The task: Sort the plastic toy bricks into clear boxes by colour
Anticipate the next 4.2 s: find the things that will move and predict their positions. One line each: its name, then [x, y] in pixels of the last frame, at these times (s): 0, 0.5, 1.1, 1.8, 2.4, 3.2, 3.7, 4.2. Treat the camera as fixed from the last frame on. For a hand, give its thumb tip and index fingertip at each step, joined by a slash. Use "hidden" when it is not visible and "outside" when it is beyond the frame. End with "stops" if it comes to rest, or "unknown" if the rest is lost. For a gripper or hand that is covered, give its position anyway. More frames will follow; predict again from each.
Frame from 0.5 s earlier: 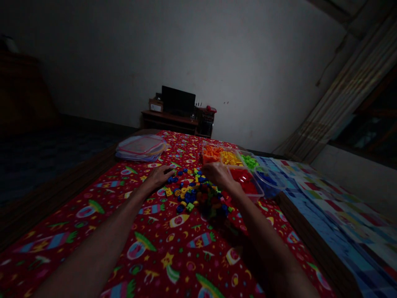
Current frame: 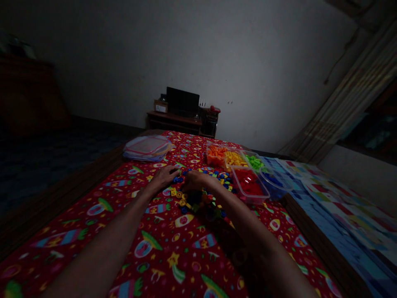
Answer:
pile of mixed toy bricks: [202, 196] [202, 196] [202, 196] [202, 196] [202, 196] [202, 196] [202, 196] [213, 191]
left hand: [180, 172]/[180, 174] [180, 172]/[181, 173] [180, 171]/[181, 172] [177, 177]/[172, 180] [176, 182]/[178, 182] unknown
right hand: [184, 192]/[188, 189] [193, 186]/[191, 189] [190, 186]/[187, 185] [240, 170]/[235, 167] [189, 174]/[186, 172] [197, 170]/[195, 174] [265, 168]/[259, 166] [228, 219]/[224, 196]

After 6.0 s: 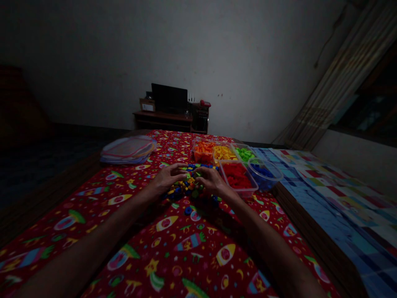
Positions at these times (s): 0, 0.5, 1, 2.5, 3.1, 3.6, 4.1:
green toy brick: hidden [206, 168] [240, 149] hidden hidden hidden hidden
left hand: [189, 176]/[188, 167] [195, 178]/[195, 173] [198, 195]/[199, 197] [182, 177]/[188, 173] [168, 172]/[172, 169] stops
right hand: [196, 179]/[192, 174] [208, 173]/[206, 175] [239, 152]/[238, 154] [212, 167]/[206, 168] [248, 147]/[245, 146] [203, 167]/[200, 168] [205, 169]/[200, 170]

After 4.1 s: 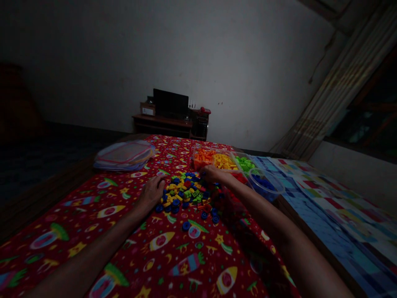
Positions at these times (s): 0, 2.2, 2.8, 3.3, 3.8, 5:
left hand: [163, 181]/[168, 179] [162, 181]/[168, 179] [163, 181]/[169, 181] [164, 182]/[169, 182] [163, 182]/[169, 182] [183, 191]/[183, 182]

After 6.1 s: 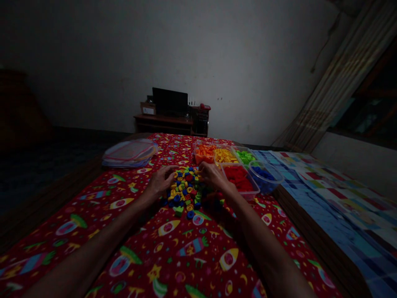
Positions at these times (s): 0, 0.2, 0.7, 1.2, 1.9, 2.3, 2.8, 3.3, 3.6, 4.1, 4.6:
yellow toy brick: hidden hidden hidden hidden [174, 181] [181, 180] [218, 155] hidden hidden hidden hidden
left hand: [176, 173]/[179, 168] [181, 174]/[180, 169] [188, 178]/[186, 171] [176, 176]/[181, 174] [176, 183]/[175, 182] [184, 177]/[183, 171] [171, 173]/[173, 171] [186, 165]/[189, 164] [190, 176]/[194, 174] [183, 178]/[188, 175] [183, 176]/[185, 175]
right hand: [203, 174]/[199, 172] [205, 171]/[200, 164] [187, 183]/[181, 174] [203, 176]/[200, 179] [194, 183]/[194, 187] [187, 186]/[177, 183] [217, 158]/[216, 149] [196, 177]/[192, 173] [198, 179]/[194, 172] [195, 175]/[194, 174] [191, 179]/[189, 174]

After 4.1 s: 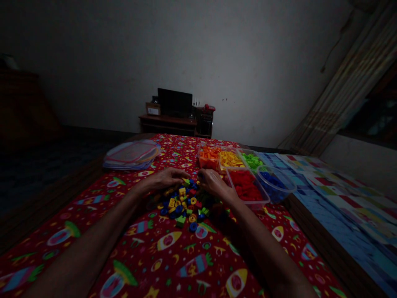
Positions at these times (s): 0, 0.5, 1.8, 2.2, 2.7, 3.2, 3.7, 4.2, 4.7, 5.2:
pile of mixed toy bricks: [185, 204] [185, 204] [185, 204] [185, 204] [185, 204] [185, 204] [185, 204] [185, 204] [194, 203] [190, 205]
blue toy brick: hidden [194, 180] [265, 168] hidden hidden hidden hidden hidden hidden hidden
left hand: [186, 183]/[191, 180] [186, 181]/[188, 179] [178, 180]/[182, 180] [179, 189]/[186, 189] [180, 188]/[185, 187] [180, 186]/[187, 184] [193, 177]/[191, 166] [178, 170]/[179, 168] [191, 173]/[195, 172] [187, 185]/[188, 183]
right hand: [199, 180]/[198, 179] [195, 185]/[193, 178] [269, 169]/[268, 166] [229, 159]/[223, 158] [204, 185]/[199, 185] [199, 189]/[195, 189] [192, 186]/[185, 177] [264, 158]/[262, 152] [214, 172]/[210, 172] [205, 183]/[201, 180]

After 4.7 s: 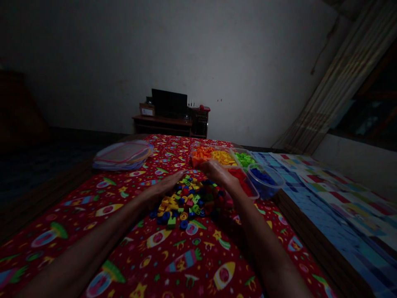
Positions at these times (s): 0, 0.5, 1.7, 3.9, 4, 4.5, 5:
pile of mixed toy bricks: [185, 201] [181, 204] [181, 204] [181, 204] [176, 205] [181, 207] [187, 198]
dark blue toy brick: hidden hidden hidden hidden hidden [154, 237] outside
left hand: [183, 172]/[188, 172] [178, 185]/[180, 182] [171, 174]/[173, 174] [173, 175]/[172, 182] [174, 178]/[175, 180] [179, 206]/[181, 188] [173, 235]/[182, 205]
right hand: [206, 170]/[201, 171] [197, 182]/[193, 180] [203, 157]/[202, 157] [195, 183]/[192, 177] [187, 209]/[182, 192] [187, 210]/[183, 191] [205, 208]/[198, 199]

